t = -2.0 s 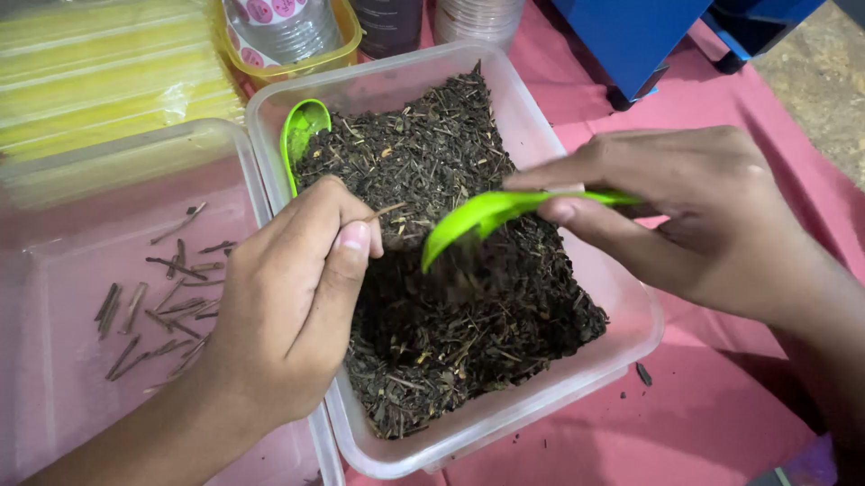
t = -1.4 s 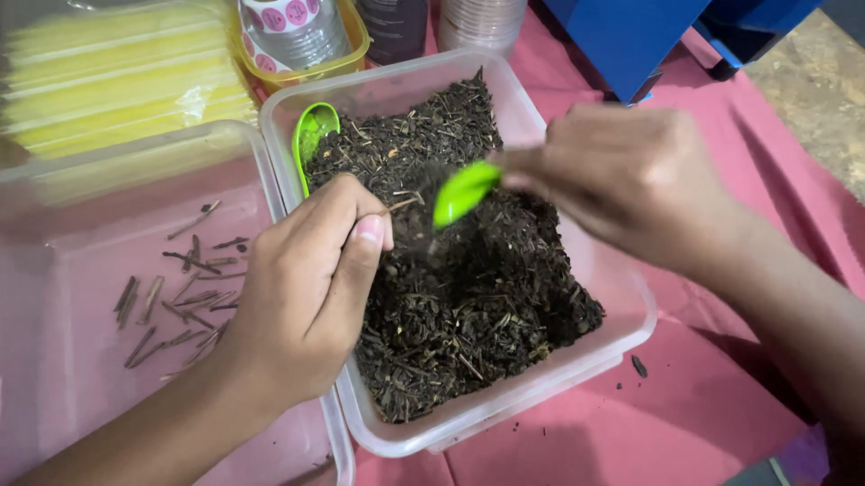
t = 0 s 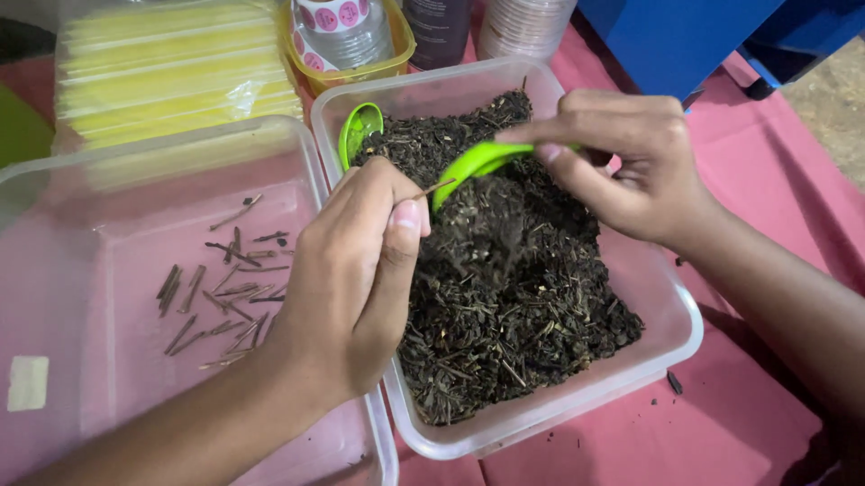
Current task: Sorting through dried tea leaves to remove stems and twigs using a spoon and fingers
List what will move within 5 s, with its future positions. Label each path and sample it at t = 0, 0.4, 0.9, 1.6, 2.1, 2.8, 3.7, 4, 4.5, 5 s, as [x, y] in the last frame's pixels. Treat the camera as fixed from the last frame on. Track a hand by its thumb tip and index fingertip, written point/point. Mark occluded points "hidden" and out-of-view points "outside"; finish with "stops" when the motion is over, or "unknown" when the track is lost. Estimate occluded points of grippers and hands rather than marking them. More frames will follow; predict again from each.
green plastic spoon: [487, 157] [522, 81] [518, 104] [514, 147] [487, 138] [488, 103] [469, 114] [468, 99] [458, 132] [480, 123]
thin brown tea twig: [434, 188] [436, 194] [442, 198] [446, 195] [451, 200] [441, 193] stops
left hand: [407, 210]/[420, 239] [412, 213]/[416, 247] [412, 217]/[416, 252] [419, 216]/[418, 250] [428, 219]/[425, 246] [417, 213]/[424, 241] stops
right hand: [540, 145]/[501, 134] [562, 102]/[545, 67] [554, 132]/[545, 110] [530, 141]/[500, 138] [539, 130]/[497, 116] [536, 115]/[505, 94] [534, 114]/[509, 110] [536, 121]/[486, 94] [519, 150]/[471, 125] [562, 101]/[517, 103]

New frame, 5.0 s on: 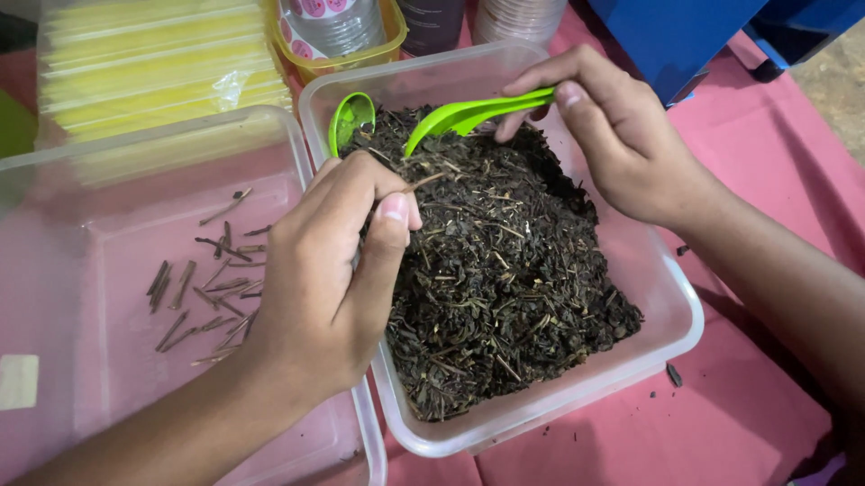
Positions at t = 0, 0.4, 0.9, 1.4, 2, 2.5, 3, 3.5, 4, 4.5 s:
green plastic spoon: [473, 111] [484, 71] [479, 131] [479, 113] [488, 73] [479, 134] [480, 106] [488, 108] [492, 125] [479, 102]
thin brown tea twig: [424, 182] [423, 183] [422, 182] [422, 183] [422, 185] [420, 185] [424, 185] [429, 185] [432, 184] [457, 206]
left hand: [397, 202]/[409, 235] [397, 199]/[408, 236] [397, 202]/[409, 235] [395, 201]/[406, 235] [397, 200]/[409, 234] [394, 202]/[406, 236] [397, 202]/[409, 235] [402, 205]/[409, 236] [404, 205]/[411, 236] [439, 223]/[433, 237]
right hand: [558, 85]/[512, 89] [548, 86]/[518, 52] [519, 132]/[503, 144] [535, 101]/[503, 103] [555, 79]/[533, 50] [523, 125]/[508, 137] [536, 94]/[502, 87] [532, 111]/[511, 95] [545, 108]/[542, 127] [555, 86]/[520, 82]

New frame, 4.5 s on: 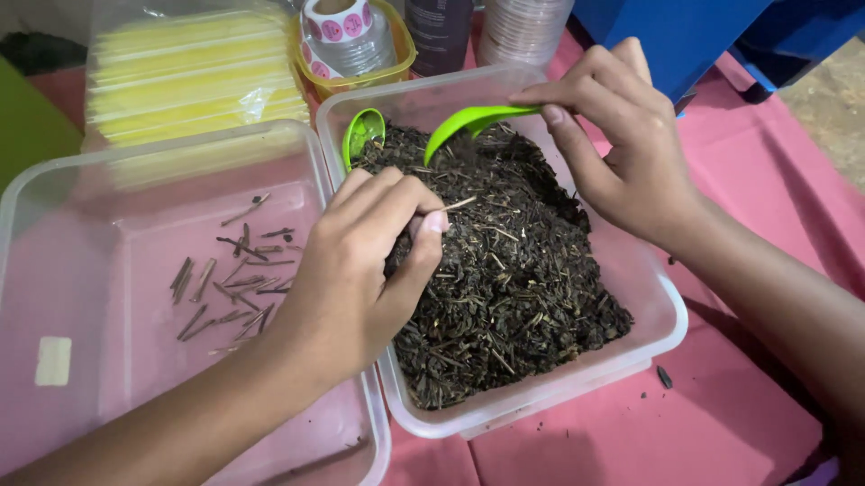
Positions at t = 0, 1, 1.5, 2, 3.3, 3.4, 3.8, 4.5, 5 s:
green plastic spoon: [478, 116] [486, 151] stops
thin brown tea twig: [456, 205] [478, 212] [474, 220] [474, 222] [480, 228] [484, 234] [357, 296] [268, 333] hidden
left hand: [439, 219]/[434, 234] [455, 235]/[452, 243] [467, 234]/[457, 235] [467, 244]/[458, 237] [466, 239]/[448, 239] [469, 240]/[449, 241] [345, 310]/[320, 307] [253, 335]/[242, 312] [254, 268]/[239, 246]
right hand: [546, 103]/[515, 99] [517, 198]/[490, 198] [496, 217]/[497, 212] [492, 222]/[500, 212] [501, 217]/[500, 211] [502, 221]/[494, 212] [368, 300]/[382, 265] [301, 327]/[304, 319] [322, 319]/[297, 275]

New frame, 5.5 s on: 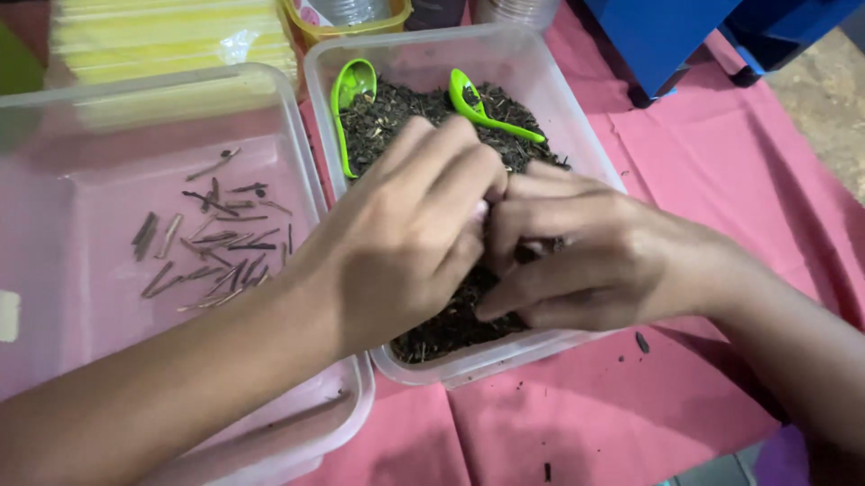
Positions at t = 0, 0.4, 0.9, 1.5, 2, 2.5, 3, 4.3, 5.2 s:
green plastic spoon: [480, 116] [480, 116] [480, 116] [480, 116] [480, 116] [481, 117] [507, 116] [474, 214] [524, 119]
short brown tea twig: hidden hidden hidden [510, 216] [507, 216] [497, 202] [498, 189] [360, 100] [395, 125]
left hand: [473, 209]/[482, 209] [462, 194]/[478, 183] [475, 201]/[478, 201] [501, 223]/[497, 195] [501, 217]/[490, 210] [485, 194]/[459, 216] [482, 186]/[458, 207] [336, 102]/[359, 136] [372, 114]/[385, 156]
right hand: [519, 319]/[476, 314] [507, 315]/[480, 332] [511, 278]/[508, 271] [523, 229]/[521, 213] [529, 229]/[524, 207] [535, 151]/[514, 128] [543, 138]/[564, 140] [547, 210]/[521, 190] [564, 125]/[557, 121]

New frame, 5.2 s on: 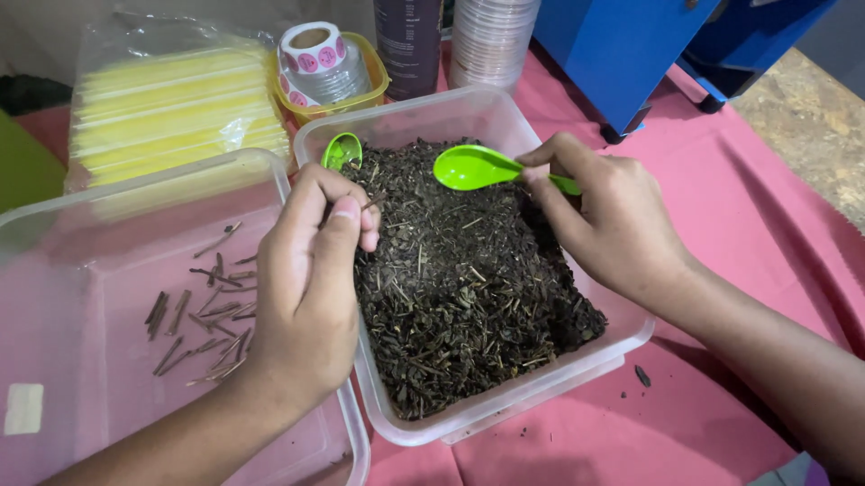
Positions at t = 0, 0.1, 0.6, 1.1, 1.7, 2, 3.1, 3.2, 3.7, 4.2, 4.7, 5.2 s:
green plastic spoon: [497, 169] [498, 158] [467, 234] [496, 160] [460, 183] [467, 151] [476, 177] [475, 186] [409, 174] [396, 227] [474, 133] [486, 154]
short brown tea twig: [369, 204] [369, 203] [370, 204] [364, 205] [361, 203] [355, 203] [355, 204] [357, 205] [344, 206] [341, 208] [348, 209] [367, 208]
left hand: [347, 198]/[363, 231] [348, 198]/[364, 233] [346, 199]/[363, 229] [342, 199]/[360, 231] [337, 199]/[354, 229] [333, 199]/[351, 228] [331, 200]/[353, 231] [331, 201]/[353, 232] [315, 202]/[344, 234] [317, 208]/[340, 236] [322, 204]/[343, 237] [341, 201]/[363, 233]
right hand: [533, 175]/[526, 170] [537, 167]/[533, 161] [497, 236]/[476, 213] [530, 166]/[517, 157] [511, 194]/[482, 157] [527, 179]/[489, 140] [510, 181]/[517, 163] [510, 185]/[523, 178] [470, 191]/[439, 161] [464, 221]/[432, 203] [514, 150]/[500, 129] [532, 152]/[509, 141]

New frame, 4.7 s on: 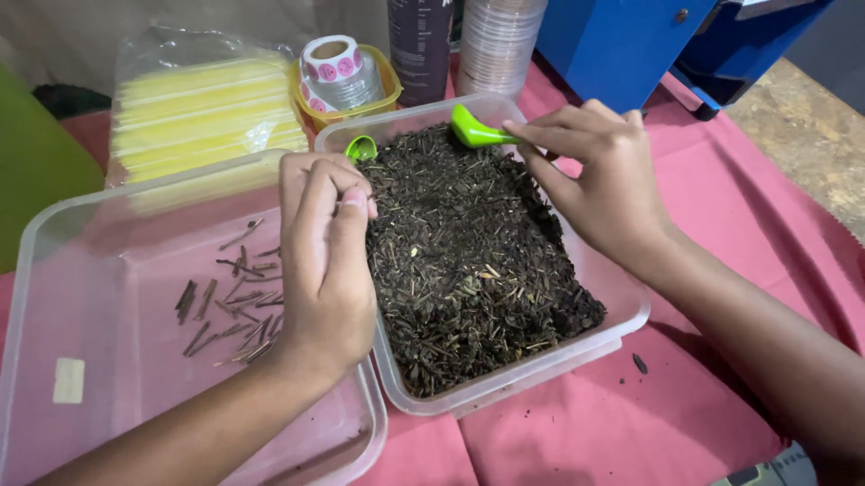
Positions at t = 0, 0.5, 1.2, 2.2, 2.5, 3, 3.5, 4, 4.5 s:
green plastic spoon: [482, 134] [493, 153] [537, 211] [531, 211] [525, 246] [514, 197] [558, 227] [505, 219] [520, 221]
short brown tea twig: [373, 196] [388, 196] [402, 200] [427, 210] [427, 210] [425, 210] [430, 210] stops
left hand: [351, 190]/[368, 220] [366, 189]/[385, 218] [382, 189]/[394, 220] [408, 200]/[414, 233] [409, 198]/[414, 230] [410, 198]/[412, 236] [411, 200]/[416, 228] stops
right hand: [519, 149]/[506, 131] [536, 152]/[515, 142] [589, 155]/[564, 174] [567, 163]/[555, 177] [548, 187]/[539, 206] [559, 153]/[542, 167] [588, 162]/[577, 189] [549, 165]/[534, 191] [553, 166]/[515, 180]

